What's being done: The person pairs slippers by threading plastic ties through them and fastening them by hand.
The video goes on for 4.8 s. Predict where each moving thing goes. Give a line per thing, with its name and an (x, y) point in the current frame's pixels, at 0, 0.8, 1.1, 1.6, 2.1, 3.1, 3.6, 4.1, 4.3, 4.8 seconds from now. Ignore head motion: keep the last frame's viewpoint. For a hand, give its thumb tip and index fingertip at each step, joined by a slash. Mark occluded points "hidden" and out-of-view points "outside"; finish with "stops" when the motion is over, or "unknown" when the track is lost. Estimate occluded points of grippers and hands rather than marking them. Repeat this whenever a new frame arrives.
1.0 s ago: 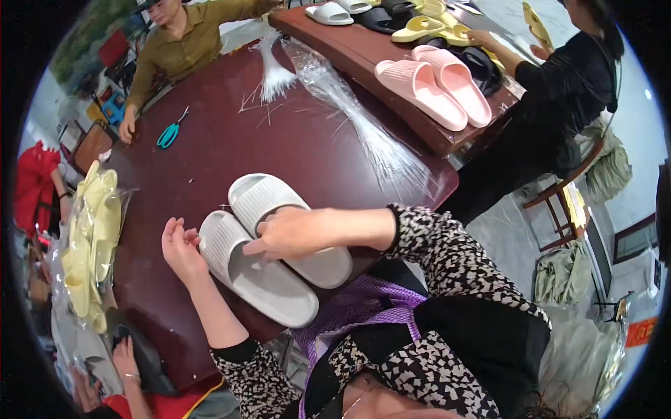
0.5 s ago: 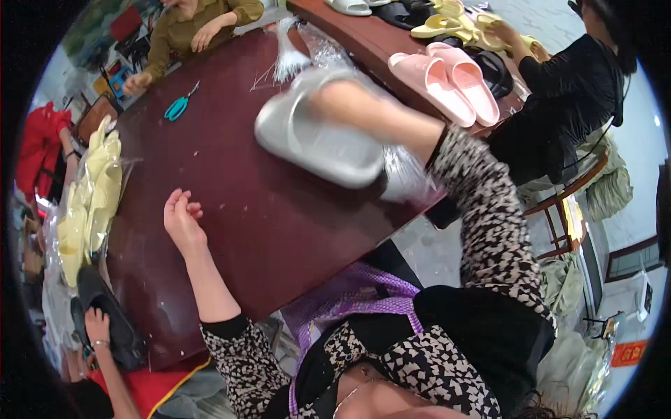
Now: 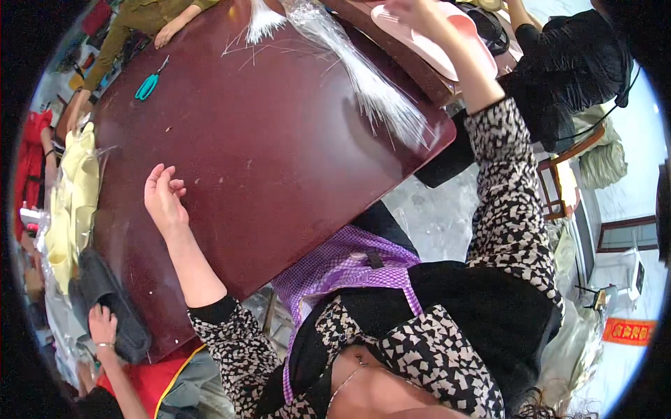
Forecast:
bundle of plastic ties in clear wrap: (362, 71) (362, 71) (362, 71) (362, 71) (362, 71) (368, 83) (346, 84) (344, 80) (340, 73) (309, 116)
single thin plastic tie: hidden hidden hidden hidden hidden hidden (356, 104) (367, 219) (260, 257) (188, 215)
left hand: (164, 169)/(161, 165) (249, 188)/(255, 180) (263, 194)/(269, 184) (259, 190)/(264, 183) (257, 189)/(262, 181) (356, 112)/(363, 105) (348, 104)/(352, 101) (362, 225)/(363, 224) (276, 266)/(276, 260) (193, 217)/(190, 211)
right hand: (390, 10)/(387, 7) (371, 60)/(376, 59) (369, 57)/(372, 57) (364, 53)/(365, 52) (370, 62)/(372, 58) (347, 85)/(343, 85) (334, 85)/(332, 56) (331, 66)/(330, 48) (331, 63)/(331, 47) (281, 192)/(270, 198)

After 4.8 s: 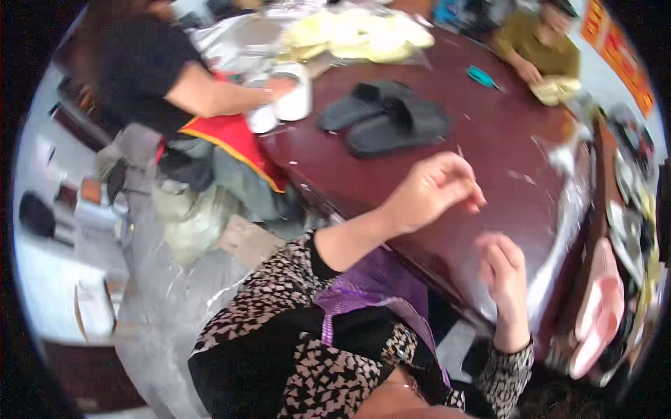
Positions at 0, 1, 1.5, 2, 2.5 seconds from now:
pair of black slippers: (386, 117) (453, 152) (491, 213) (493, 211) (496, 217)
single thin plastic tie: (469, 178) hidden hidden (502, 183) (439, 133)
left hand: (469, 183)/(471, 179) (457, 156)/(446, 143) (496, 210)/(492, 200) (495, 229)/(496, 231) (441, 150)/(445, 156)
right hand: (489, 244)/(480, 237) (520, 248)/(510, 252) (528, 241)/(518, 242) (500, 246)/(489, 248) (491, 226)/(498, 210)

